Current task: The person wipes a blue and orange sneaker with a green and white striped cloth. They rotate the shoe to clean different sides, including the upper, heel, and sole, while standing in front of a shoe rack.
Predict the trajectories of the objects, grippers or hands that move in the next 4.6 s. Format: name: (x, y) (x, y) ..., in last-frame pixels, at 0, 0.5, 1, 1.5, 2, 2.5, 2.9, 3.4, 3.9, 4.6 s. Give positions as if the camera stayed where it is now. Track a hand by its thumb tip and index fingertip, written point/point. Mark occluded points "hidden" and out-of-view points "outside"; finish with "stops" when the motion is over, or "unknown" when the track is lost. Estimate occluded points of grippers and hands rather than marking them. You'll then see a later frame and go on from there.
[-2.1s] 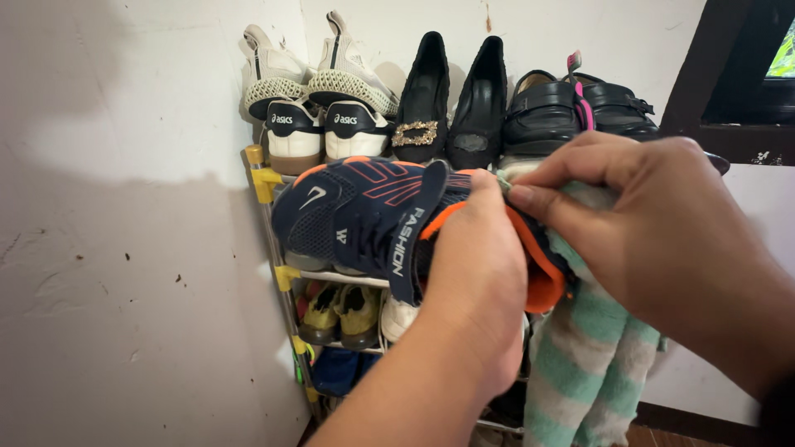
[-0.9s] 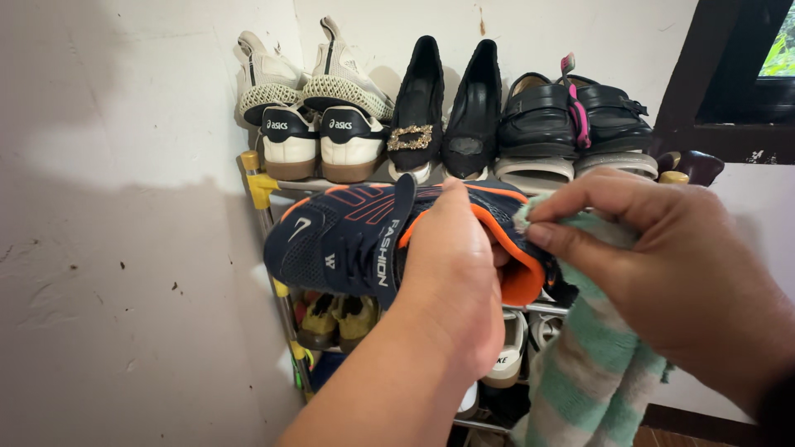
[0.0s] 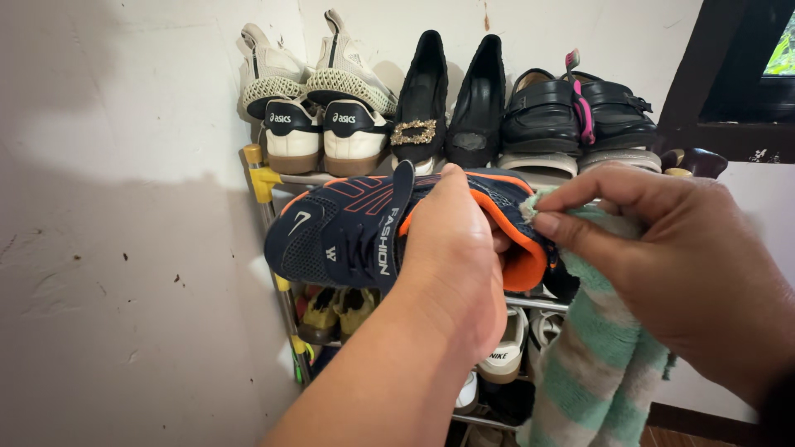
navy and orange sneaker: (404, 231) (408, 229) (416, 218) (416, 215) (444, 204) (432, 217) (448, 237) (449, 237) (449, 243) (472, 177)
green and white striped cloth: (600, 341) (606, 338) (615, 331) (622, 322) (632, 312) (635, 341) (622, 322) (599, 330) (620, 326) (625, 324)
left hand: (446, 167)/(503, 177) (448, 168)/(507, 181) (464, 152)/(519, 170) (466, 152)/(533, 173) (521, 154)/(578, 195) (454, 164)/(541, 173) (569, 183)/(585, 188) (514, 162)/(524, 164) (527, 173)/(547, 180) (571, 286)/(560, 284)
right hand: (548, 228)/(540, 215) (562, 227)/(555, 215) (553, 215)/(543, 206) (553, 212)/(543, 209) (577, 176)/(569, 174) (611, 215)/(605, 210) (586, 170)/(581, 168) (593, 194)/(584, 200) (571, 175)/(572, 176) (546, 190)/(566, 195)

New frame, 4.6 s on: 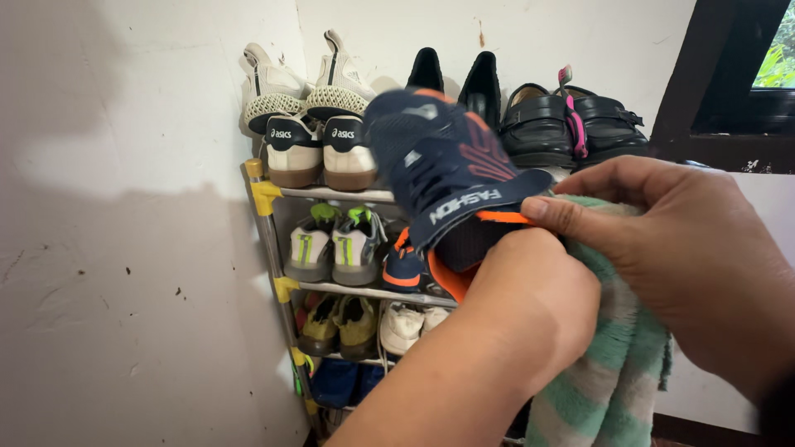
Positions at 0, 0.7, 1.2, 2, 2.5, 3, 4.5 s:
navy and orange sneaker: (466, 192) (513, 166) (535, 150) (488, 194) (523, 219) (517, 223) (528, 234)
green and white striped cloth: (615, 335) (621, 353) (636, 347) (583, 344) (612, 344) (611, 335) (623, 360)
left hand: (564, 298)/(554, 296) (559, 295)/(542, 208) (601, 266)/(566, 196) (472, 129)/(499, 170) (486, 152)/(528, 181) (478, 144)/(485, 191) (491, 152)/(498, 192)
right hand: (536, 206)/(556, 209) (542, 206)/(559, 237) (577, 203)/(591, 206) (525, 235)/(508, 218) (561, 212)/(560, 205) (556, 205)/(552, 186) (555, 228)/(555, 207)

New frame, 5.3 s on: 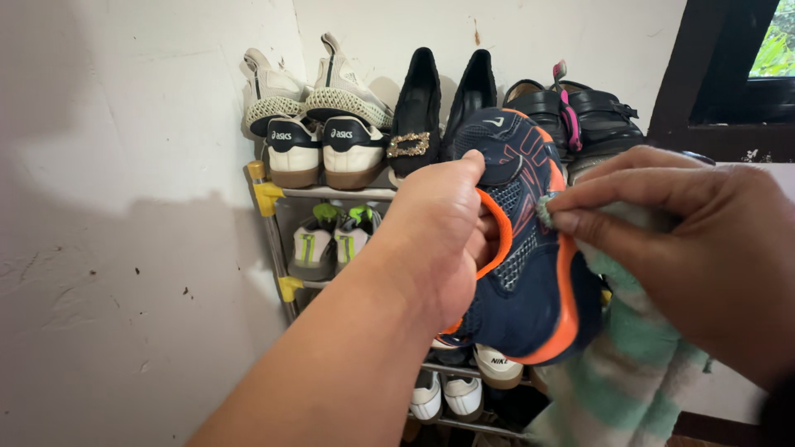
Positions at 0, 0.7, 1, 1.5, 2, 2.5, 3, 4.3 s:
navy and orange sneaker: (522, 233) (538, 186) (543, 175) (535, 214) (521, 190) (517, 175) (475, 252) (526, 231)
green and white striped cloth: (627, 341) (641, 303) (634, 298) (641, 322) (571, 329) (564, 334) (597, 327) (598, 346)
left hand: (476, 148)/(513, 176) (545, 146)/(553, 175) (563, 148)/(566, 140) (459, 127)/(556, 123) (451, 137)/(535, 159) (420, 118)/(545, 155) (482, 143)/(517, 196) (433, 142)/(573, 204)
right hand: (570, 223)/(559, 207) (611, 148)/(598, 157) (606, 154)/(588, 157) (560, 195)/(557, 183) (540, 201)/(528, 190) (531, 211)/(531, 191) (527, 194)/(519, 184) (545, 221)/(547, 210)

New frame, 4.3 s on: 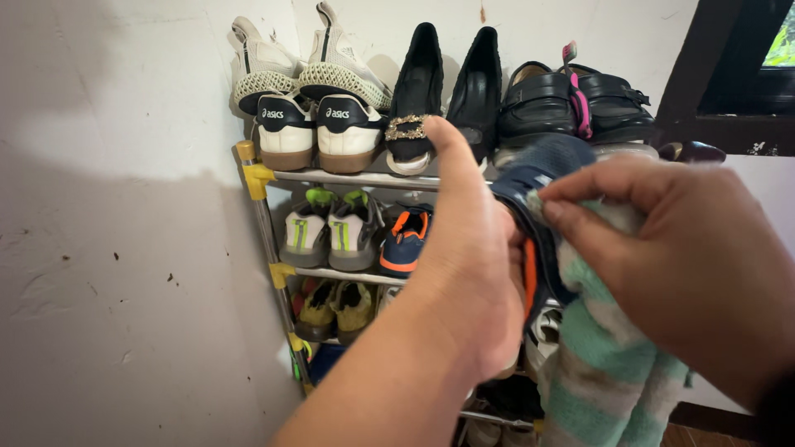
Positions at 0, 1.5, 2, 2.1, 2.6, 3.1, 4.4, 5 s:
navy and orange sneaker: (537, 223) (532, 226) (472, 264) (469, 258) (465, 262) (538, 239) (515, 232) (544, 194)
green and white striped cloth: (609, 348) (587, 358) (632, 346) (617, 347) (638, 352) (578, 344) (578, 370) (611, 334)
left hand: (438, 123)/(586, 195) (436, 121)/(568, 207) (522, 142)/(542, 197) (490, 140)/(542, 201) (559, 152)/(572, 261) (452, 126)/(573, 196) (374, 120)/(552, 174) (406, 71)/(570, 137)
right hand: (556, 213)/(557, 201) (550, 230)/(547, 215) (540, 214)/(541, 213) (527, 209)/(518, 192) (540, 223)/(529, 210) (541, 222)/(536, 197) (541, 257)/(535, 231) (603, 185)/(592, 184)

